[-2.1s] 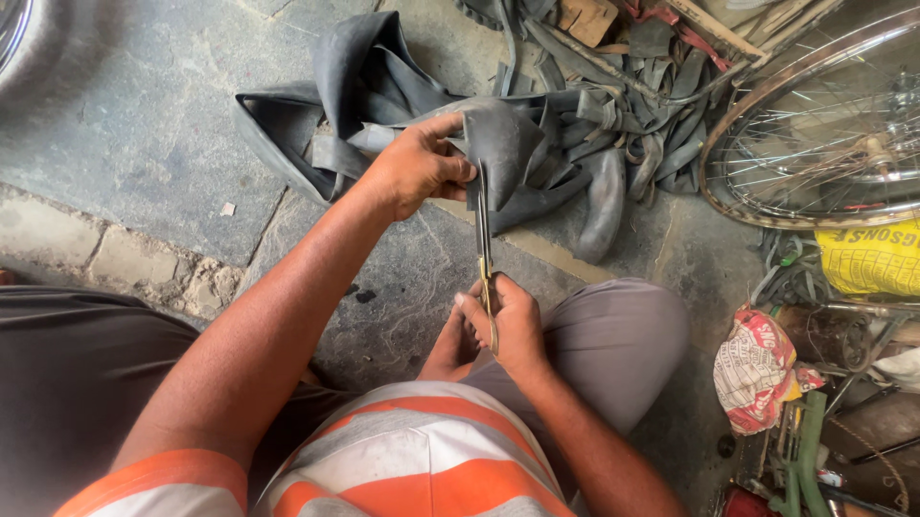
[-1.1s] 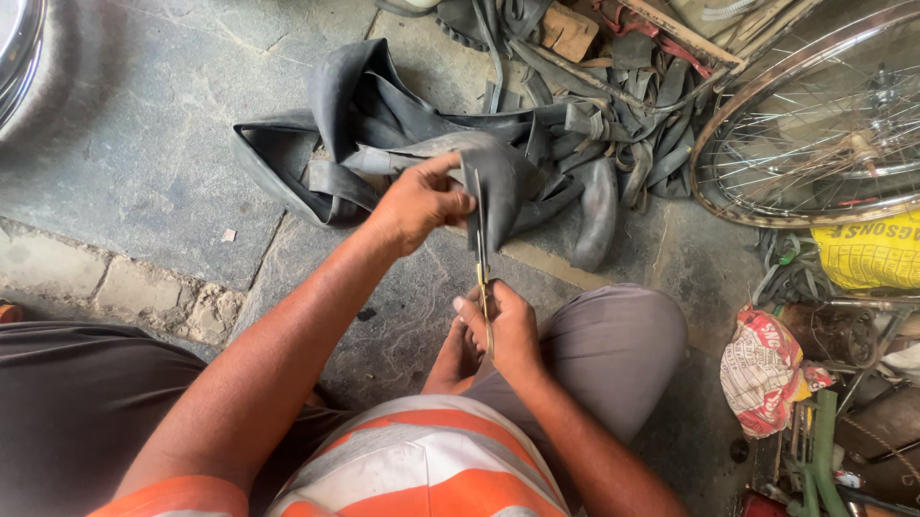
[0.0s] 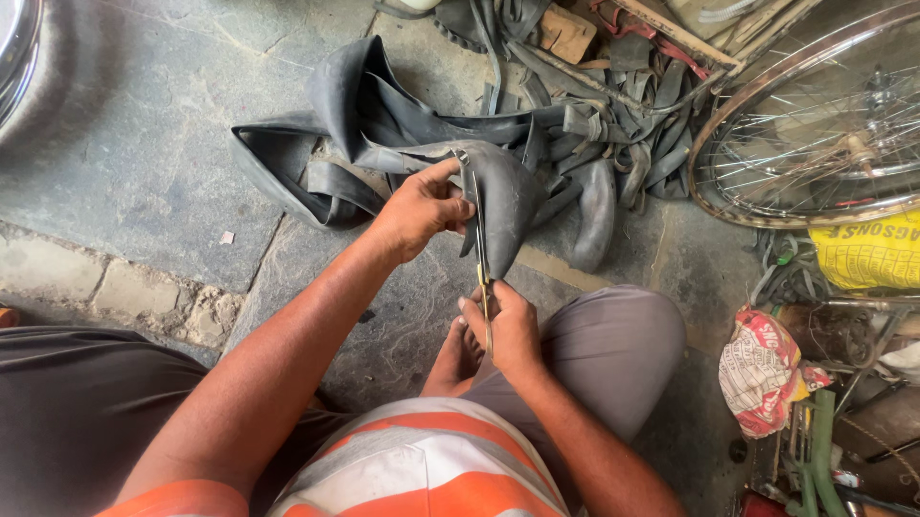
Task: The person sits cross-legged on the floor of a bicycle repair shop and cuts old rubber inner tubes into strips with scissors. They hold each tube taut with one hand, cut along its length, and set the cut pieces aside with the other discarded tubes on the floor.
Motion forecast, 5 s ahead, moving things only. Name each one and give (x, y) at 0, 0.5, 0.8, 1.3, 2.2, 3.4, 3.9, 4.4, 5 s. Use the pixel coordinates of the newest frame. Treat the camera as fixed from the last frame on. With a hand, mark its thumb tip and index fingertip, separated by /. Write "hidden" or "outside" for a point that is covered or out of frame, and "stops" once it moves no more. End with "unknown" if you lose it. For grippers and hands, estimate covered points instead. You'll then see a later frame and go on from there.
brass-handled scissors: (482, 267) (483, 267) (481, 267) (483, 267) (477, 294) (479, 271) stops
long grey rubber inner tube: (496, 180) (500, 193) (501, 192) (504, 201) (479, 163) (492, 185) (490, 179) (485, 178) (488, 190)
left hand: (469, 207)/(476, 168) (470, 208)/(478, 169) (468, 200)/(476, 169) (470, 206)/(479, 172) (454, 189)/(463, 160) (459, 196)/(466, 173) (459, 194)/(469, 175) (456, 193)/(464, 175) (458, 209)/(469, 178)
right hand: (462, 301)/(474, 304) (461, 298)/(469, 299) (463, 301)/(469, 306) (463, 298)/(476, 295) (464, 334)/(461, 335) (459, 305)/(463, 307) (458, 309)/(465, 309) stops

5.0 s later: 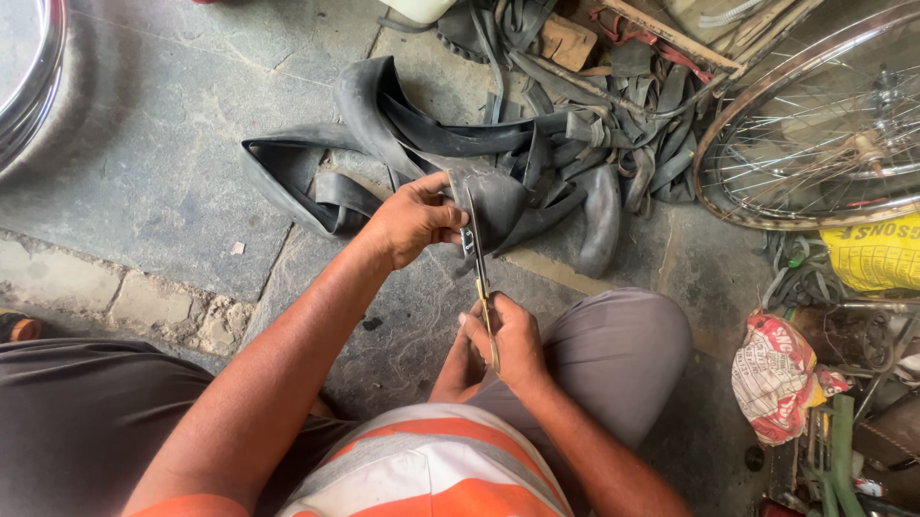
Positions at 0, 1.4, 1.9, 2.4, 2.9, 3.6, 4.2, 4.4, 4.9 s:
brass-handled scissors: (480, 281) (475, 281) (477, 275) (474, 283) (472, 278) (454, 280) stops
long grey rubber inner tube: (490, 197) (481, 204) (475, 181) (478, 185) (476, 177) (452, 185) (458, 189) (457, 189) (463, 199)
left hand: (461, 216)/(471, 186) (459, 221)/(468, 197) (458, 200)/(469, 175) (457, 220)/(472, 183) (455, 203)/(466, 185) (428, 203)/(432, 197) (430, 205)/(434, 198) (430, 206)/(432, 200) (435, 222)/(440, 202)
right hand: (462, 317)/(473, 320) (459, 317)/(471, 317) (461, 312)/(473, 311) (456, 321)/(466, 321) (452, 320)/(462, 314) (435, 322)/(447, 311) (437, 325)/(445, 319) stops

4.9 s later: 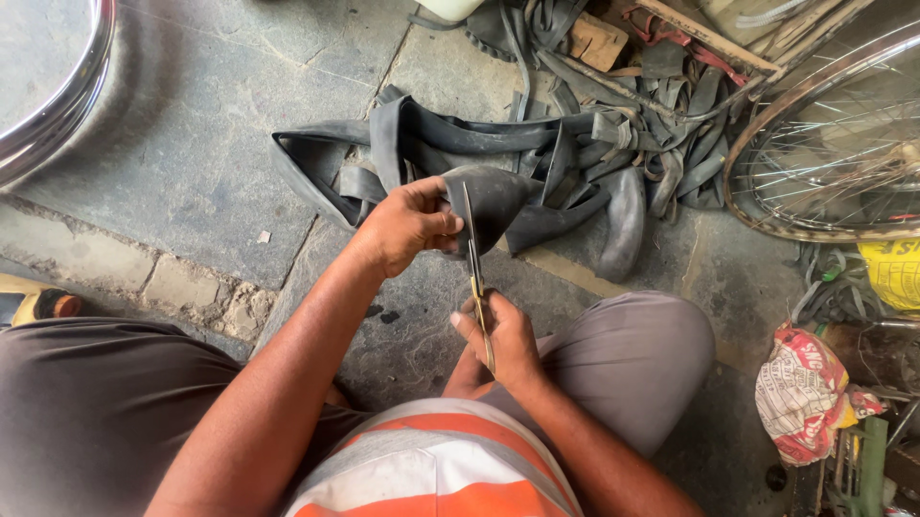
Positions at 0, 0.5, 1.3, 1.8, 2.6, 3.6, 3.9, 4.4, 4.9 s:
long grey rubber inner tube: (486, 195) (479, 192) (480, 197) (481, 206) (483, 214) (479, 215) (474, 218) (463, 210) (453, 224)
left hand: (456, 218)/(462, 198) (451, 211)/(456, 197) (450, 212)/(452, 202) (454, 225)/(462, 200) (453, 228)/(459, 205) (445, 222)/(449, 205) (440, 215)/(446, 205) (442, 221)/(448, 205) (439, 215)/(440, 203)

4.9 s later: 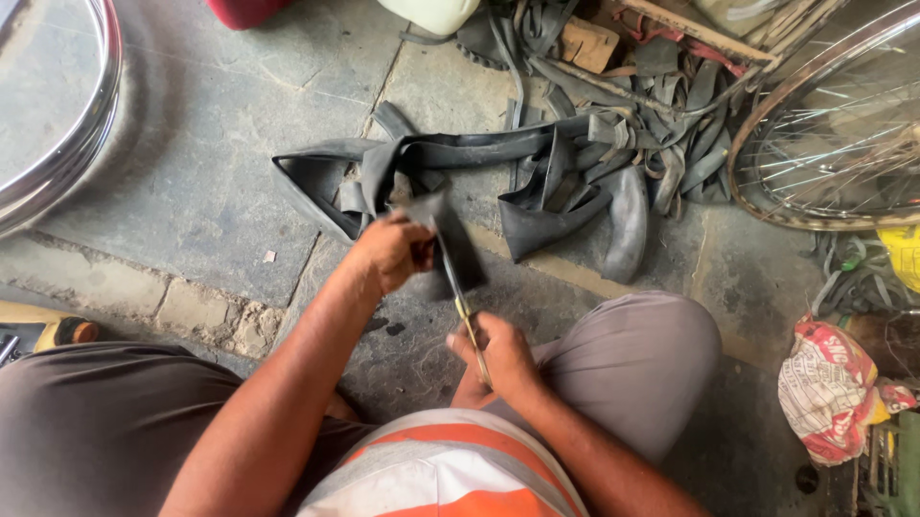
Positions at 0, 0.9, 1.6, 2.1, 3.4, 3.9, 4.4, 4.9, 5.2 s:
long grey rubber inner tube: (448, 234) (433, 194) (449, 192) (463, 197) (464, 197) (463, 198) (457, 196) (462, 209) (461, 207)
left hand: (434, 226)/(434, 214) (427, 223)/(427, 215) (433, 223)/(434, 183) (444, 233)/(449, 188) (444, 234)/(450, 189) (442, 234)/(448, 189) (438, 231)/(443, 191) (442, 237)/(449, 203) (443, 237)/(449, 200)
right hand: (453, 341)/(464, 340) (446, 343)/(458, 340) (445, 341)/(454, 334) (448, 340)/(451, 325) (449, 338)/(454, 331) (450, 337)/(455, 335) (448, 340)/(459, 341) stops

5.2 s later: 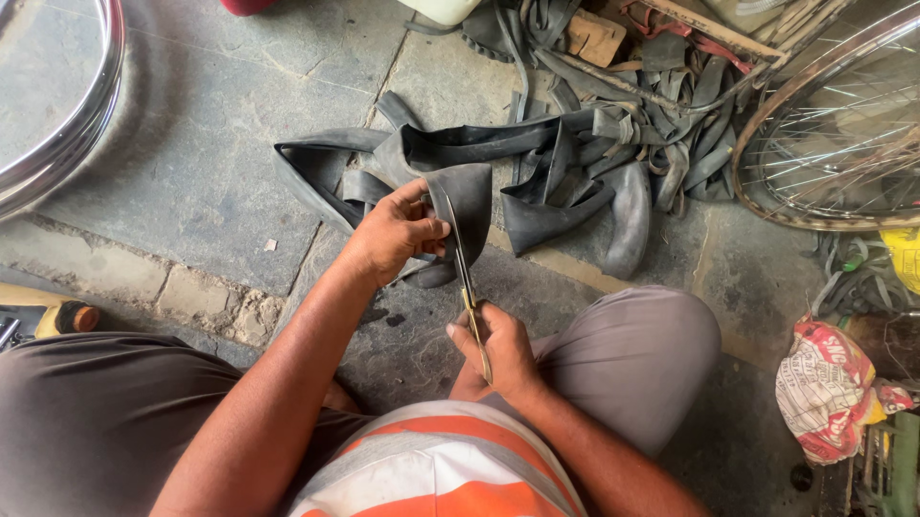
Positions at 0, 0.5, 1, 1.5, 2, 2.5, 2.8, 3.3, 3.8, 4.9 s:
brass-handled scissors: (466, 292) (465, 291) (464, 293) (466, 291) (461, 299) (547, 216) (527, 222) (559, 201) (534, 209) (574, 165)
long grey rubber inner tube: (464, 197) (463, 208) (461, 207) (461, 209) (447, 205) (474, 258) (497, 260) (479, 283) (487, 249) (474, 216)
left hand: (446, 226)/(452, 190) (443, 227)/(451, 201) (441, 224)/(448, 201) (447, 229)/(453, 206) (425, 216)/(433, 199) (452, 269)/(467, 259) (473, 301)/(477, 300) (484, 257)/(468, 272) (478, 272)/(496, 241) (445, 223)/(453, 188)
right hand: (451, 329)/(462, 331) (448, 329)/(461, 328) (452, 330)/(463, 332) (451, 328)/(464, 328) (448, 341)/(464, 333) (524, 241)/(516, 245) (471, 301)/(474, 280) (528, 238)/(526, 225) (527, 231)/(491, 221) (529, 206)/(536, 178)

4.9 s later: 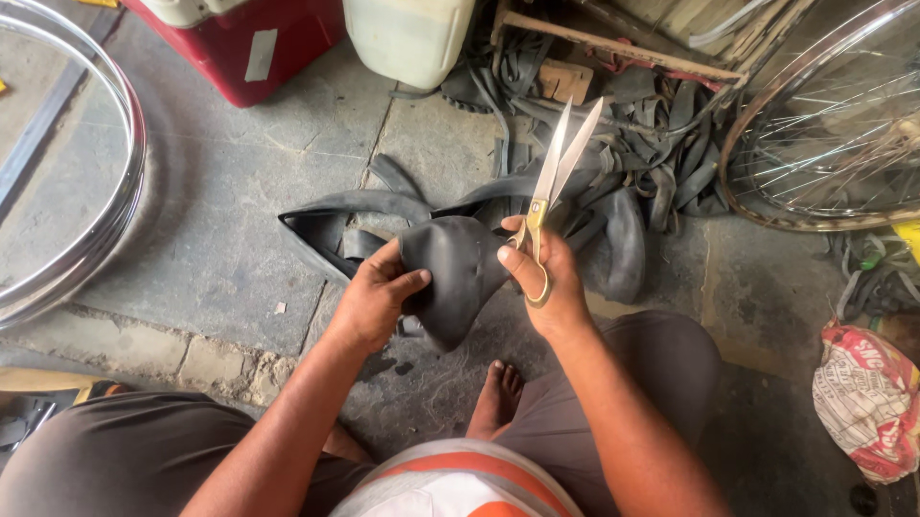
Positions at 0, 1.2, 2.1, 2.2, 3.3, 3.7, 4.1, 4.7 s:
brass-handled scissors: (539, 210) (487, 351) (461, 353) stops
long grey rubber inner tube: (454, 266) (435, 229) (449, 249) (454, 254) (460, 261) (456, 255) (453, 254) (459, 261)
left hand: (429, 275)/(434, 241) (412, 256)/(410, 249) (423, 276)/(429, 248) (428, 281)/(433, 251) (427, 279)/(435, 255) (427, 278)/(433, 254) (423, 276)/(430, 253) (433, 292)/(439, 254)
right hand: (503, 252)/(507, 225) (479, 395)/(480, 371) (449, 398)/(452, 375) (447, 393)/(450, 370) (442, 388)/(452, 367) (446, 388)/(457, 375) stops

